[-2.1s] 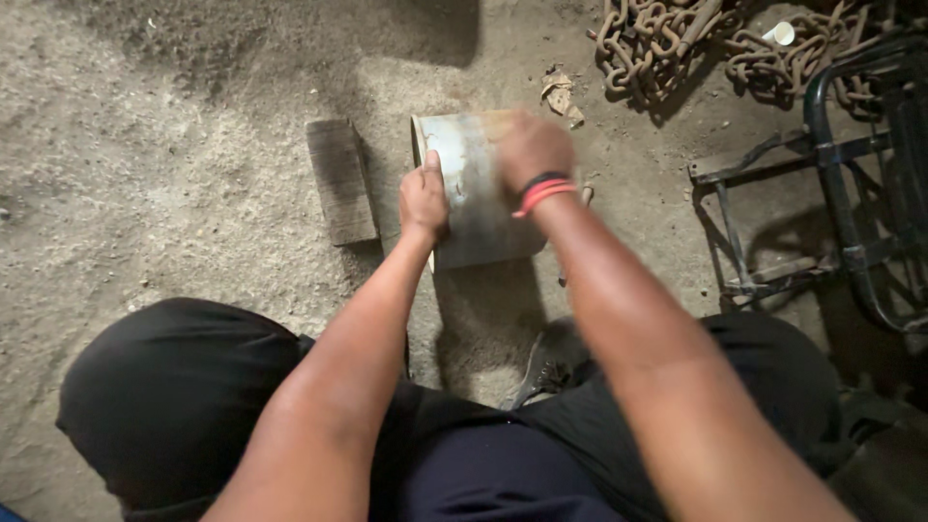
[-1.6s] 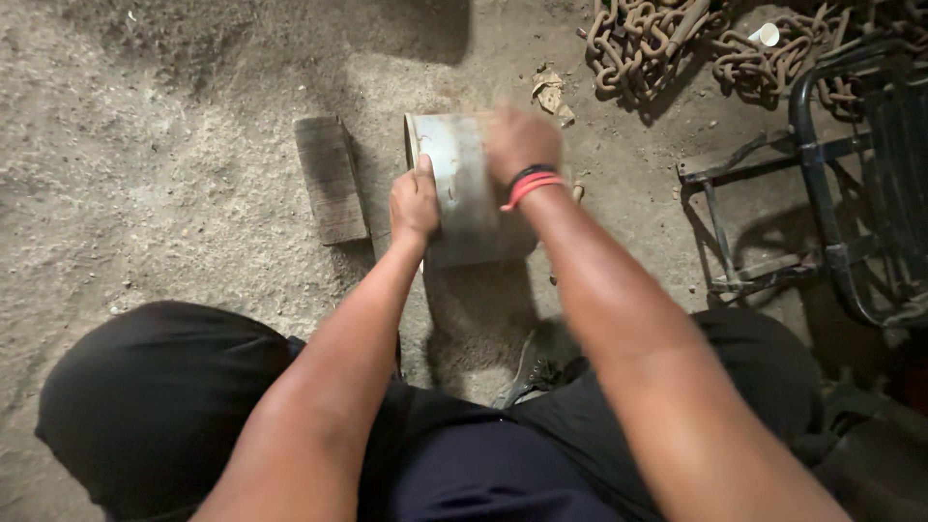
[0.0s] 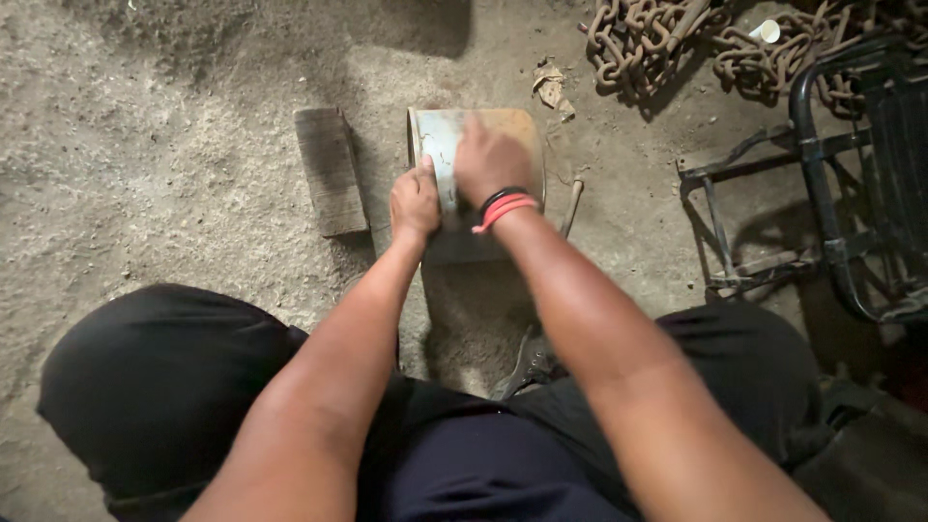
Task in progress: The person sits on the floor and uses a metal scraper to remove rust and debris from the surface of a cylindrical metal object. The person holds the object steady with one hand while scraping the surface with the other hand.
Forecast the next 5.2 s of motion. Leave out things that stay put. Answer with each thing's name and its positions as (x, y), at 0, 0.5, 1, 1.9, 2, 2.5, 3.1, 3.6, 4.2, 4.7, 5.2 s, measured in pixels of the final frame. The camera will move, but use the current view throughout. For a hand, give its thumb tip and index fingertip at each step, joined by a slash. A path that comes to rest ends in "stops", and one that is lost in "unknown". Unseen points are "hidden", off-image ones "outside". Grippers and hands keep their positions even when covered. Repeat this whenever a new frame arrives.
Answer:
left hand: (428, 158)/(433, 185) (427, 156)/(433, 180) (425, 154)/(430, 182) (425, 148)/(431, 177) (424, 147)/(431, 174) (421, 147)/(427, 176) (424, 147)/(430, 176) (421, 145)/(429, 174) (422, 143)/(428, 172) stops
right hand: (468, 137)/(472, 133) (451, 148)/(457, 142) (541, 128)/(546, 122) (494, 138)/(495, 127) (468, 147)/(471, 142) (535, 133)/(543, 132) (484, 142)/(490, 135) (539, 126)/(545, 121) (470, 148)/(477, 143) (464, 157)/(469, 155) (460, 161)/(466, 159)

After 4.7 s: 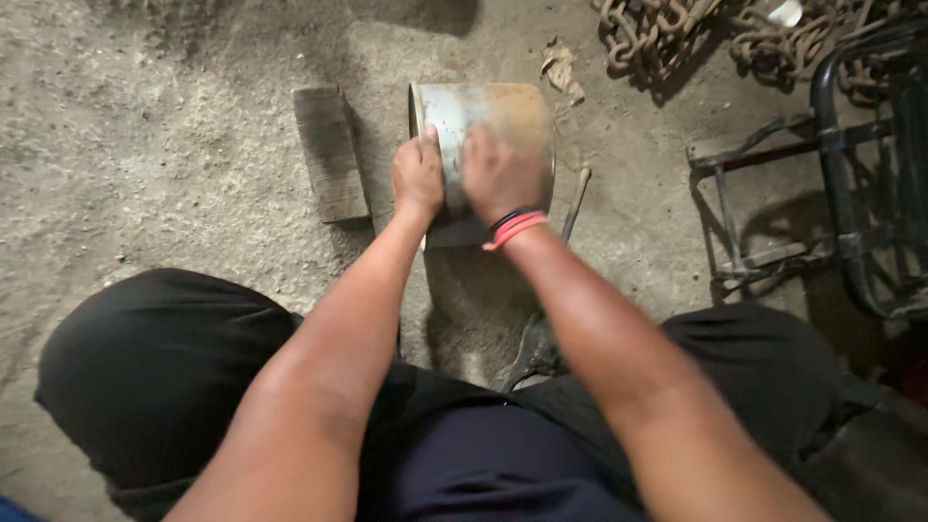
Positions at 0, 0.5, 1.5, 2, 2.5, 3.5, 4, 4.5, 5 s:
small metal scraper: hidden hidden (464, 127) (458, 137) (461, 124) (442, 135) (447, 129) (453, 135) (447, 141)
right hand: (471, 142)/(476, 141) (467, 147)/(474, 145) (463, 143)/(468, 139) (460, 150)/(466, 142) (470, 143)/(472, 140) (438, 151)/(446, 144) (453, 146)/(457, 136) (451, 147)/(457, 144) (447, 159)/(453, 157)

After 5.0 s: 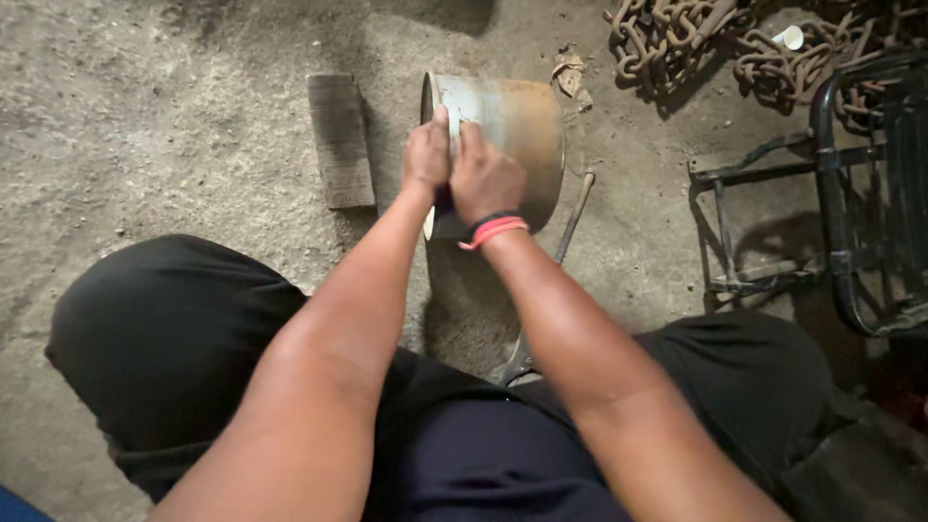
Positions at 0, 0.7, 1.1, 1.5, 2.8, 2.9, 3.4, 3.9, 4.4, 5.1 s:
small metal scraper: (463, 128) hidden hidden hidden hidden hidden hidden hidden hidden (561, 120)
right hand: (462, 145)/(467, 144) (544, 120)/(550, 104) (475, 134)/(476, 130) (477, 131)/(478, 133) (532, 134)/(543, 123) (547, 127)/(556, 123) (563, 125)/(571, 121) (560, 123)/(567, 120) (533, 130)/(538, 123) (554, 122)/(561, 119)

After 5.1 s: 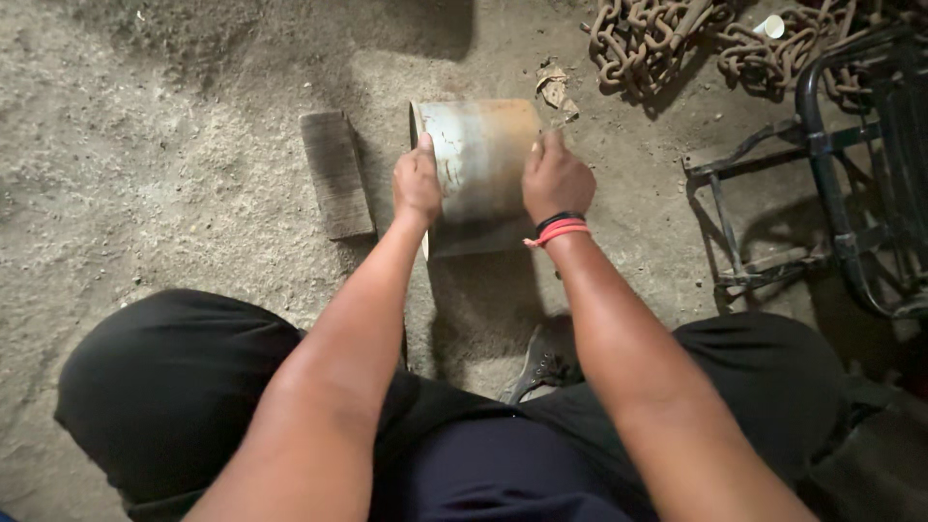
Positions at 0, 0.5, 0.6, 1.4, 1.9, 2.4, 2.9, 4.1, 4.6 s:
rusty metal cylindrical pot: (478, 177) (474, 178) (475, 174) (479, 179) (481, 182) (481, 183) (480, 182) (497, 196) (501, 198)
small metal scraper: (542, 139) (534, 137) (536, 135) (506, 148) (508, 152) (506, 153) (508, 152) (600, 186) (588, 197)
left hand: (426, 136)/(435, 165) (418, 134)/(430, 162) (421, 134)/(431, 164) (428, 136)/(434, 167) (429, 139)/(439, 169) (429, 139)/(439, 170) (429, 139)/(438, 169) (430, 149)/(419, 157) (464, 140)/(439, 123)
right hand: (535, 142)/(542, 139) (527, 143)/(538, 138) (525, 139)/(534, 137) (499, 153)/(510, 148) (500, 155)/(513, 156) (500, 156)/(513, 157) (499, 155)/(513, 155) (588, 191)/(615, 180) (575, 208)/(593, 194)

